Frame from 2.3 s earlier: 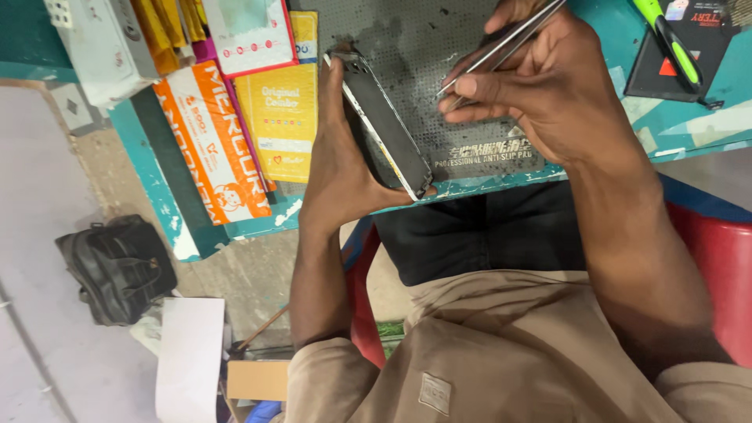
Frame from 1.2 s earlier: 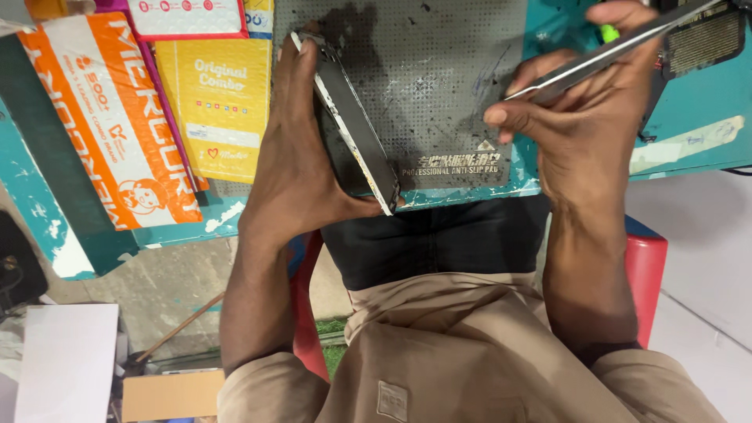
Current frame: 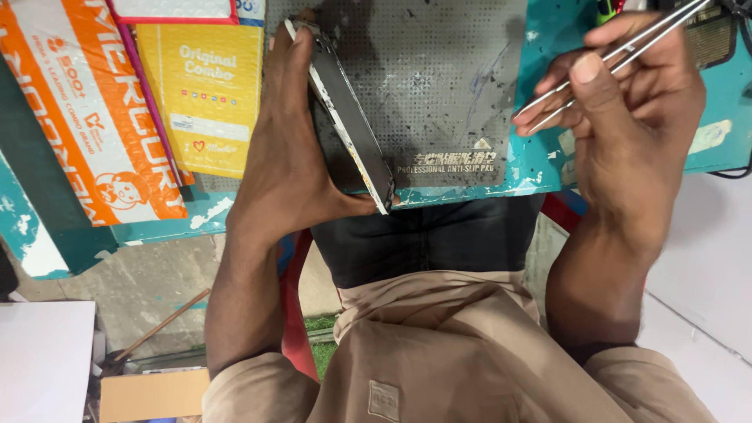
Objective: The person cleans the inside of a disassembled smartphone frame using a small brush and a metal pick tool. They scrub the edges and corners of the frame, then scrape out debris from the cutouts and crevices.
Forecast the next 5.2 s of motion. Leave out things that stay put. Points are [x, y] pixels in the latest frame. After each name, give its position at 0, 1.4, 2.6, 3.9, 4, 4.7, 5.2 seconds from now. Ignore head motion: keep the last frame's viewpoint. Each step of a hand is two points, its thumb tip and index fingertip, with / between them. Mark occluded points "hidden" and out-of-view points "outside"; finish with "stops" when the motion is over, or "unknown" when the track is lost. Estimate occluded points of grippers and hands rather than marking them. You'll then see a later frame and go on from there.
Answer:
white smartphone frame: [342, 115] [342, 121] [334, 116] [334, 128] stops
metal tweezers: [613, 65] [586, 138] [456, 209] [450, 214] [449, 215] [446, 212] [432, 187]
left hand: [382, 195]/[298, 33] [375, 203]/[295, 37] [390, 190]/[264, 46] stops
right hand: [584, 60]/[599, 42] [541, 153]/[563, 128] [437, 207]/[434, 179] [427, 218]/[429, 186] [426, 221]/[428, 187] [428, 217]/[429, 187] [417, 188]/[422, 158]

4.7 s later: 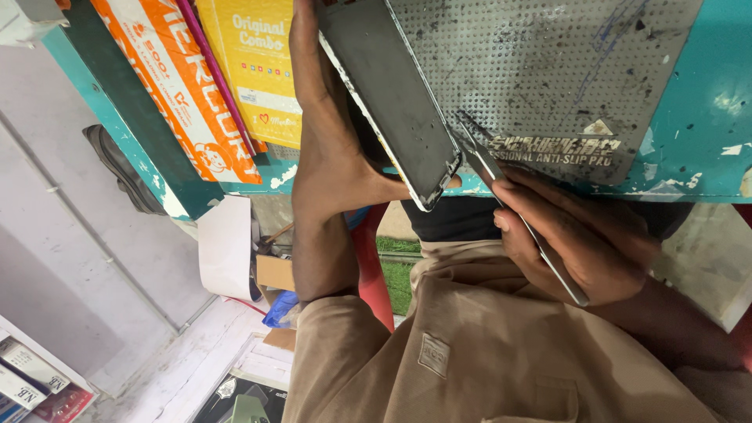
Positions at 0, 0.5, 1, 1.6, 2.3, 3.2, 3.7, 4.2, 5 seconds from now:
white smartphone frame: [389, 99] [387, 92] [385, 96] [385, 93] [387, 97] [385, 97] [388, 102] [390, 99] [298, 379]
metal tweezers: [523, 217] [503, 193] [506, 212] [544, 249] [525, 227] [512, 237] [510, 230] [511, 233] [395, 284]
left hand: [453, 176]/[297, 6] [452, 172]/[297, 4] [451, 182]/[299, 8] [447, 180]/[299, 13] [446, 176]/[296, 19] [446, 174]/[295, 18] [446, 179]/[303, 10] [452, 182]/[302, 9] [386, 393]/[96, 399]
right hand: [501, 215]/[504, 183] [485, 187]/[493, 155] [474, 194]/[479, 167] [524, 229]/[526, 205] [503, 218]/[506, 191] [493, 220]/[493, 198] [496, 215]/[497, 194] [491, 206]/[496, 186] unknown

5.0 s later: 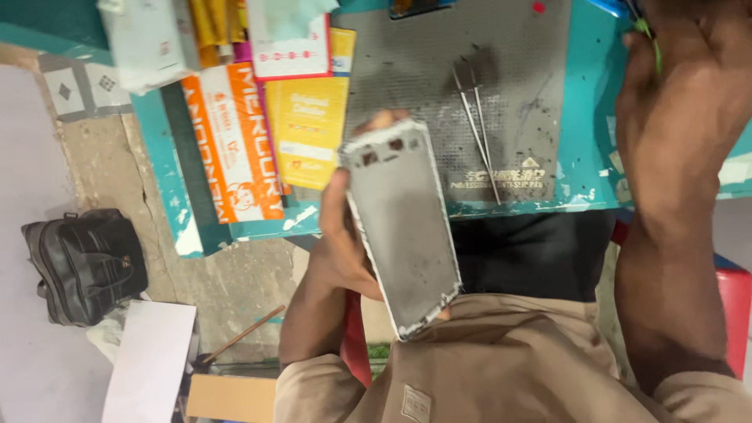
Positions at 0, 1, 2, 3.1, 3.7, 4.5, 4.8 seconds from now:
white smartphone frame: [402, 227] [420, 228] [425, 209] [423, 202] [415, 189] [412, 182] [401, 181]
green and black toothbrush: [649, 41] [537, 172] [538, 159] [532, 181] [532, 172] [511, 218] [507, 185]
left hand: [431, 299]/[328, 171] [433, 322]/[369, 163] [448, 290]/[387, 162] [448, 285]/[383, 162] [453, 274]/[373, 146] [445, 267]/[360, 122] [442, 267]/[338, 125]
right hand: [651, 72]/[651, 27] [548, 169]/[507, 154] [551, 188]/[508, 152] [542, 192]/[510, 169] [552, 183]/[528, 163] [530, 217]/[504, 204] [519, 178]/[503, 176]

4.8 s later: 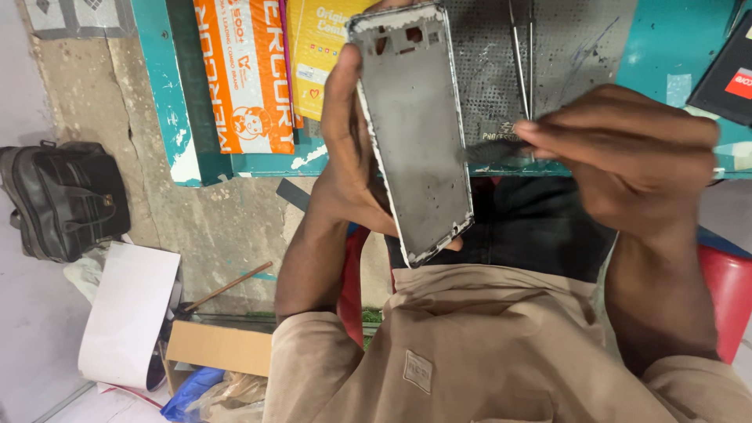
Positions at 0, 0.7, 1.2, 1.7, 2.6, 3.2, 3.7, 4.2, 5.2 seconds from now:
white smartphone frame: [412, 133] [394, 135] [394, 123] [385, 108] [393, 126] [398, 114] [397, 123] [399, 121] [451, 145]
green and black toothbrush: [541, 148] [524, 190] [526, 162] [542, 164] [535, 154] [544, 177] [493, 135] [499, 150] [540, 136]
left hand: [451, 242]/[339, 49] [451, 230]/[318, 37] [456, 226]/[305, 28] [452, 214]/[289, 30] [453, 237]/[308, 28] [356, 62]/outside [363, 11]/[441, 5] [359, 30]/outside [481, 254]/[397, 47]
right hand: [554, 142]/[539, 136] [538, 168]/[510, 170] [534, 154]/[522, 147] [539, 157]/[533, 146] [544, 128]/[514, 125] [521, 160]/[523, 138] [481, 139]/[483, 106] [491, 158]/[482, 128] [525, 121]/[527, 94]

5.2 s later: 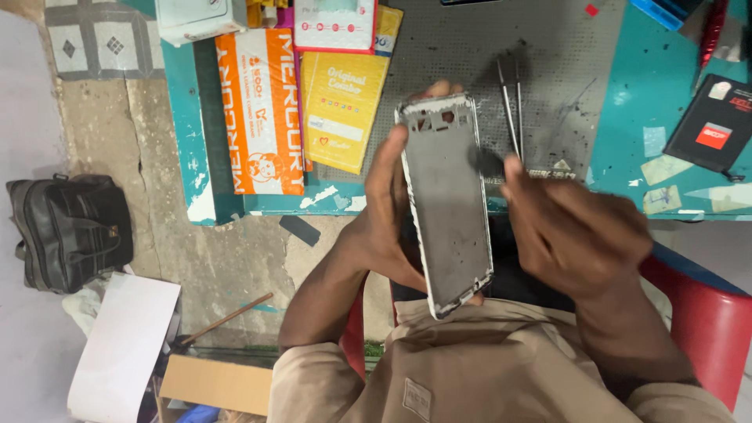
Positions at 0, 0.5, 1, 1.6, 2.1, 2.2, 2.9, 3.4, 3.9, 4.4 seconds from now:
white smartphone frame: [445, 203] [450, 183] [458, 189] [460, 202] [445, 214] [440, 216] [447, 217] [424, 218] [419, 222] [413, 210]
green and black toothbrush: [523, 194] [523, 207] [530, 145] [529, 181] [538, 151] [541, 152] [593, 121] [629, 133] [646, 122] [602, 101]
left hand: [475, 297]/[398, 130] [484, 268]/[413, 131] [489, 271]/[427, 134] [479, 286]/[425, 133] [461, 314]/[398, 130] [458, 315]/[393, 131] [441, 324]/[412, 121] [406, 178]/[453, 93] [412, 174]/[474, 99] [384, 182]/[465, 100]
right hand: [509, 179]/[509, 160] [521, 208]/[522, 172] [513, 139]/[517, 103] [515, 169]/[516, 135] [530, 140]/[529, 121] [535, 140]/[535, 123] [578, 111]/[552, 110] [606, 131]/[605, 101] [621, 93]/[633, 53] [513, 191]/[540, 166]

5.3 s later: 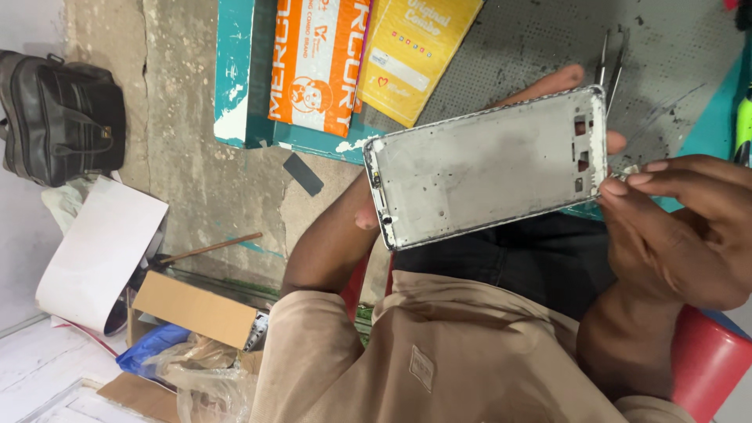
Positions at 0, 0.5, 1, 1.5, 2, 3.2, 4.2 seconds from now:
white smartphone frame: [486, 168] [486, 180] [492, 185] [504, 197] [514, 190] [512, 232] [496, 221]
left hand: [423, 146]/[569, 73] [349, 212]/[559, 114] [404, 204]/[558, 135] [400, 220]/[545, 156] [359, 243]/[545, 134] [437, 338]/[571, 153] [415, 326]/[566, 130]
right hand: [587, 186]/[607, 189] [559, 205]/[575, 221] [558, 207]/[574, 229] [559, 207]/[574, 234] [569, 196]/[585, 211] [544, 210]/[540, 205] [561, 181]/[570, 174]

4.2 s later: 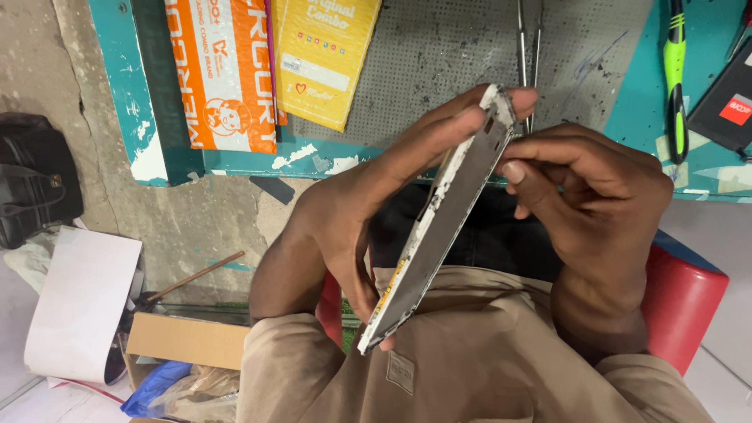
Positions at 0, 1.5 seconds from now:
left hand: [373, 344]/[479, 120] [356, 349]/[465, 109]
right hand: [505, 162]/[512, 153] [531, 153]/[518, 154]

